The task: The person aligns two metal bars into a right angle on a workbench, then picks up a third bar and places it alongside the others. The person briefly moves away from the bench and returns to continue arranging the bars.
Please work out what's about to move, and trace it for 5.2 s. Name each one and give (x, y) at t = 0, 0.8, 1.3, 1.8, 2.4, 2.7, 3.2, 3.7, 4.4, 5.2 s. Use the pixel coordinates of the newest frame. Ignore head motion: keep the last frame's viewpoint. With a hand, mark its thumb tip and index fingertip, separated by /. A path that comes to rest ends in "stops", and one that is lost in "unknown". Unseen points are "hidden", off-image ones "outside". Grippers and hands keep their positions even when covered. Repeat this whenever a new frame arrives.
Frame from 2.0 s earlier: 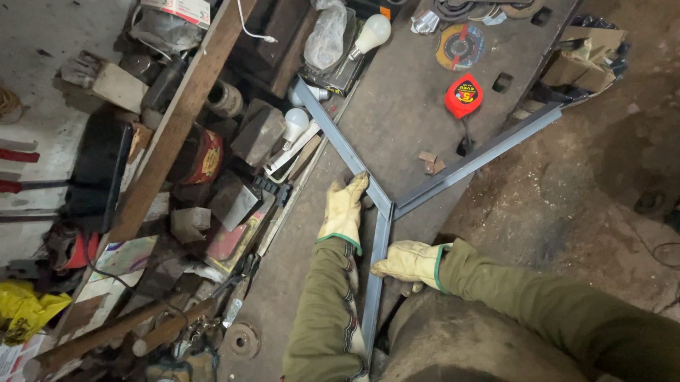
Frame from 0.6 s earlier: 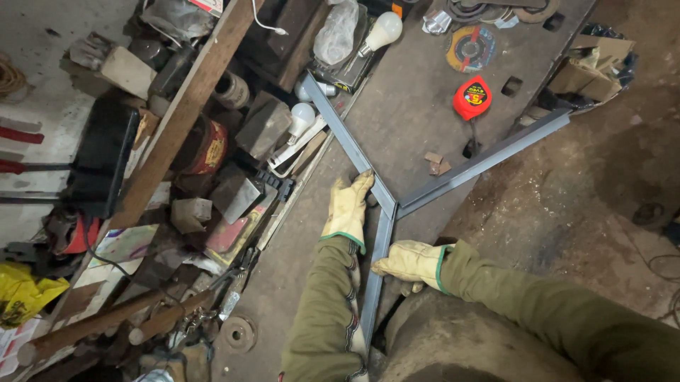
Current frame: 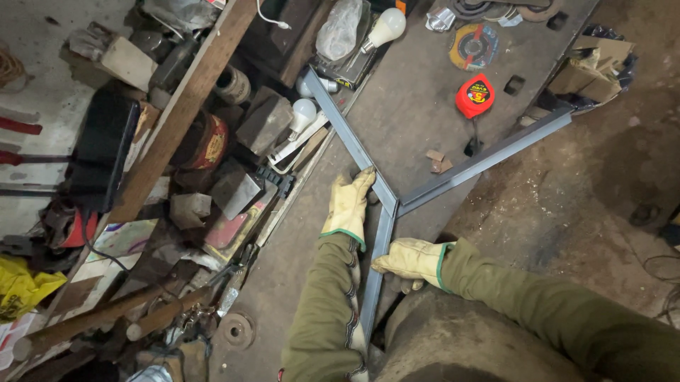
right hand: (377, 263)/(377, 270) (374, 265)/(385, 275) (375, 261)/(382, 271) (375, 264)/(382, 272) (375, 261)/(377, 271) (375, 263)/(383, 274) (373, 264)/(391, 280) (373, 264)/(392, 281) (374, 262)/(384, 275) (373, 262)/(389, 279)

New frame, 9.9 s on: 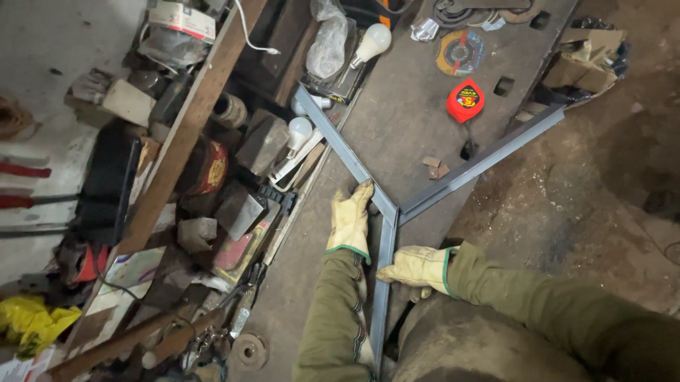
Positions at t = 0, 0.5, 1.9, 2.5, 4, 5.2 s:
right hand: (378, 276)/(394, 285) (429, 217)/(429, 202) (444, 146)/(439, 160) (444, 149)/(433, 159) (444, 154)/(429, 162) (450, 147)/(426, 154)

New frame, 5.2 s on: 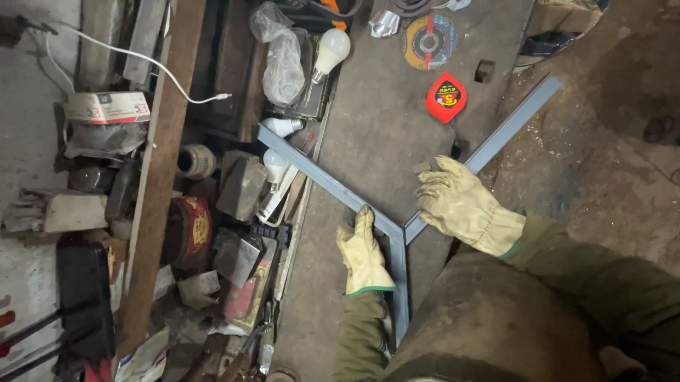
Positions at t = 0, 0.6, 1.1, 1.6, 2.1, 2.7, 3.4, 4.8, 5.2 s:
grey steel angle bar: (483, 156) (485, 162) (483, 163) (486, 159) (488, 156) (486, 161) (490, 161) (493, 156) (500, 163)
right hand: (441, 167)/(418, 177) (427, 218)/(426, 206) (443, 165)/(422, 175) (448, 165)/(424, 176) (447, 162)/(425, 173) (442, 170)/(422, 182) (452, 169)/(424, 178) (449, 164)/(437, 182) (440, 205)/(421, 212)

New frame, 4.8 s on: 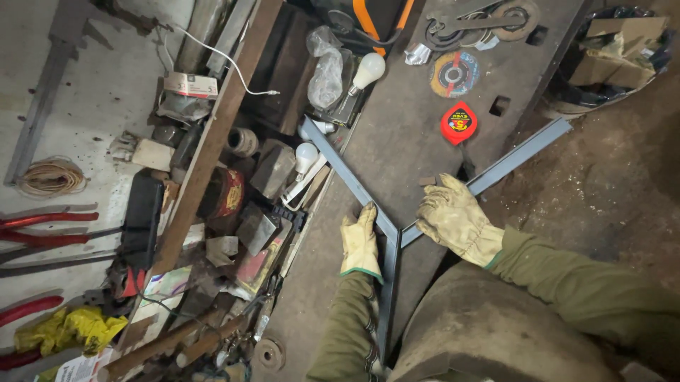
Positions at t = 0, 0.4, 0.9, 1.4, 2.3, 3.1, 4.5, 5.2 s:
grey steel angle bar: (486, 180) (488, 186) (489, 180) (490, 176) (485, 177) (472, 175) stops
right hand: (443, 179)/(429, 192) (425, 209)/(410, 214) (445, 177)/(429, 186) (449, 173)/(429, 181) (443, 177)/(429, 187) (424, 282)/(441, 272) (387, 266)/(405, 288) (386, 265)/(400, 282)

